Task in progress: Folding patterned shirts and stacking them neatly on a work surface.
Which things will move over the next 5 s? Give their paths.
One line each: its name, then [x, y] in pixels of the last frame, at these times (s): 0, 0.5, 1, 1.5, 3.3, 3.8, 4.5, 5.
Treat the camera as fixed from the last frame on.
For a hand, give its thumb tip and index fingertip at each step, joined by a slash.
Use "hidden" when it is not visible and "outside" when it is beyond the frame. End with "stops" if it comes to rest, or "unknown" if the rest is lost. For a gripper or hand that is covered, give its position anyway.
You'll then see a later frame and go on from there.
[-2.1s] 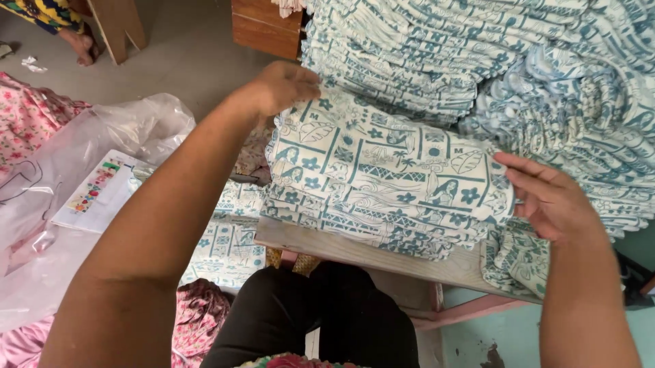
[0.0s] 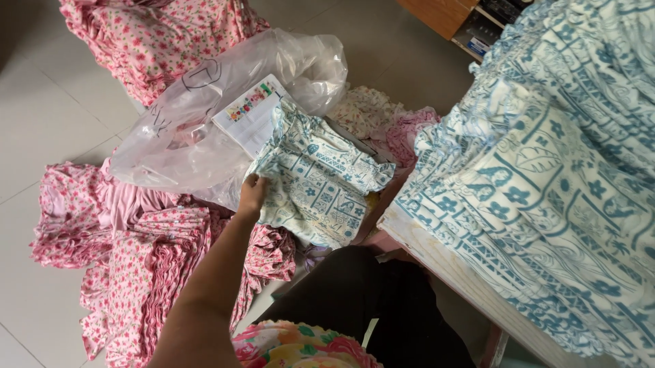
white T-shirt with teal tropical print: [315, 184] [533, 213] outside outside hidden hidden [649, 282] [564, 256]
left hand: [269, 177]/[267, 178] [511, 207]/[620, 127] outside outside unknown

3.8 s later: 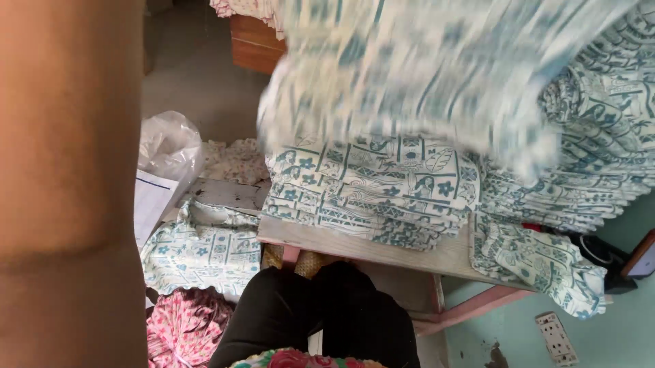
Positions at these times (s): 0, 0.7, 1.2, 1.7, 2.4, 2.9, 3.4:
white T-shirt with teal tropical print: hidden [367, 178] [367, 191] [366, 165] [371, 174] [374, 177] [378, 168]

